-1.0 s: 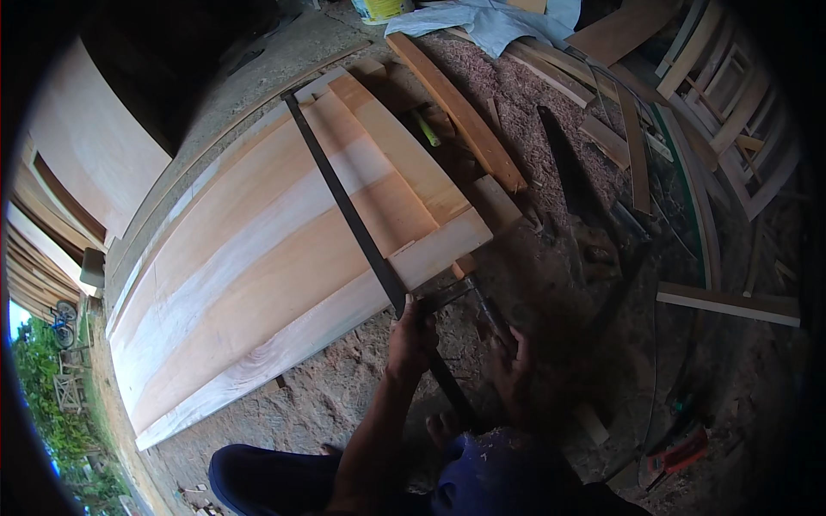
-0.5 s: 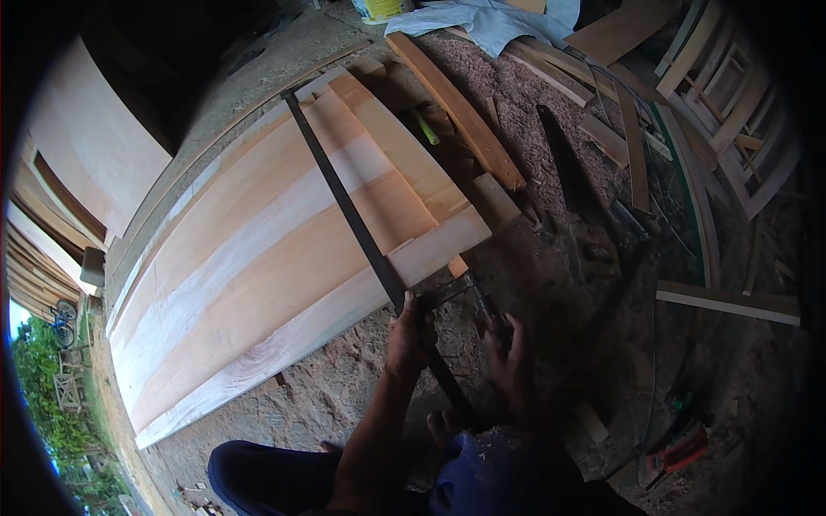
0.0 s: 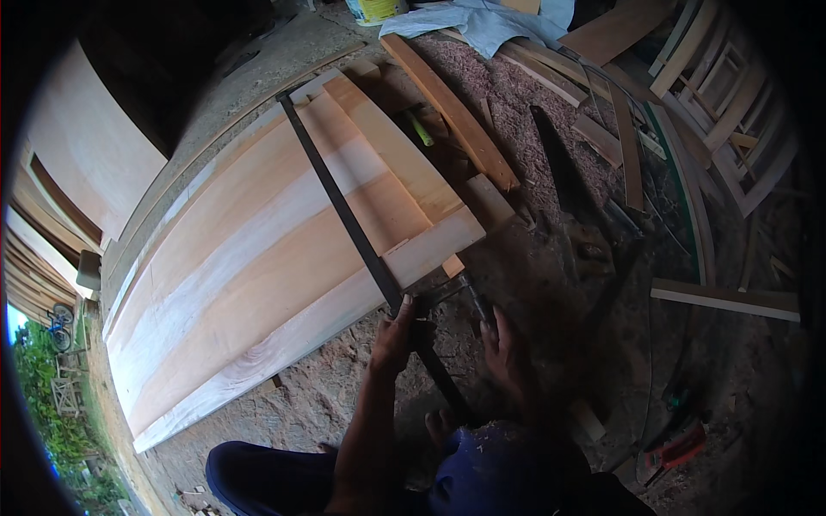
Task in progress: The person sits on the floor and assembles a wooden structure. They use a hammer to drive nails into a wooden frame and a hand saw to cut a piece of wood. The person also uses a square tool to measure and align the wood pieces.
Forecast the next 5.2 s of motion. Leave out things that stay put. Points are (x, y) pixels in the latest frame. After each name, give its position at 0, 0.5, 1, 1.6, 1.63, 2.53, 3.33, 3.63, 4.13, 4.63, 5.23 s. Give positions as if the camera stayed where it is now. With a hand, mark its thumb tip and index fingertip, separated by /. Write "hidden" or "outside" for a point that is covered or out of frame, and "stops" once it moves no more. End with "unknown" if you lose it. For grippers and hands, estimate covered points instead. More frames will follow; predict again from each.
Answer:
long black bar clamp: (376, 264) (372, 258) (374, 257) (368, 255) (367, 254) (366, 241) (366, 251) (368, 256) (369, 249) stops
left hand: (411, 299)/(423, 316) (494, 283)/(470, 272) (495, 281)/(472, 274) (491, 284)/(472, 277) (492, 284)/(473, 276) (496, 281)/(478, 277) (490, 282)/(472, 277) (497, 280)/(483, 273) (496, 277)/(483, 268) (496, 282)/(475, 280) (495, 290)/(485, 278)
right hand: (487, 326)/(493, 307) (480, 322)/(491, 297) (484, 321)/(483, 314) (474, 316)/(474, 298) (475, 316)/(471, 301) (474, 329)/(477, 319) (467, 328)/(477, 306) (476, 336)/(472, 327) (471, 329)/(476, 318) (473, 333)/(479, 317) (480, 326)/(480, 315)

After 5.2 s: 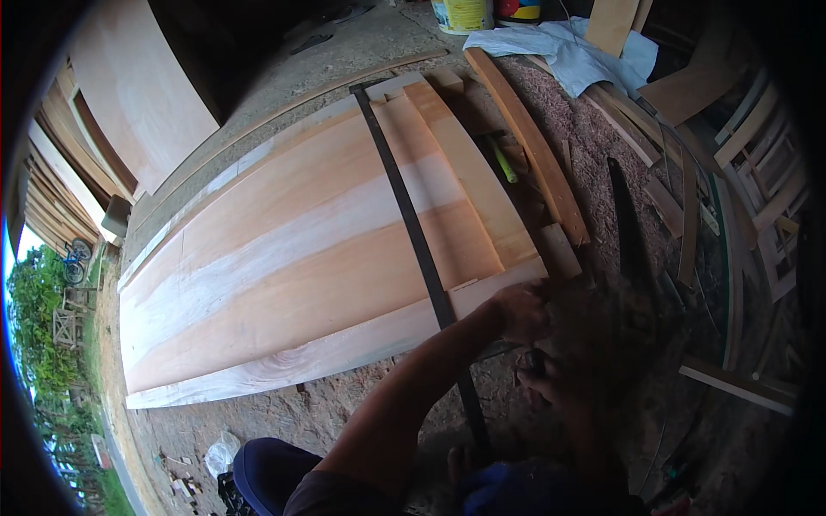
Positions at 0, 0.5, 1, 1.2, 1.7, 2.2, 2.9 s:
hammer with green handle: (501, 159) (501, 159) (485, 157) (497, 149) (551, 322) (535, 335) (526, 340)
left hand: (539, 342)/(531, 328) (508, 317)/(497, 274) (497, 356)/(488, 333) (502, 357)/(491, 333) (505, 354)/(500, 328) (505, 354)/(499, 331) (471, 362)/(484, 338)
right hand: (519, 375)/(519, 363) (534, 336)/(541, 324) (489, 158)/(491, 170) (509, 166)/(505, 170) (564, 356)/(567, 321) (553, 364)/(555, 328) (553, 351)/(561, 315)

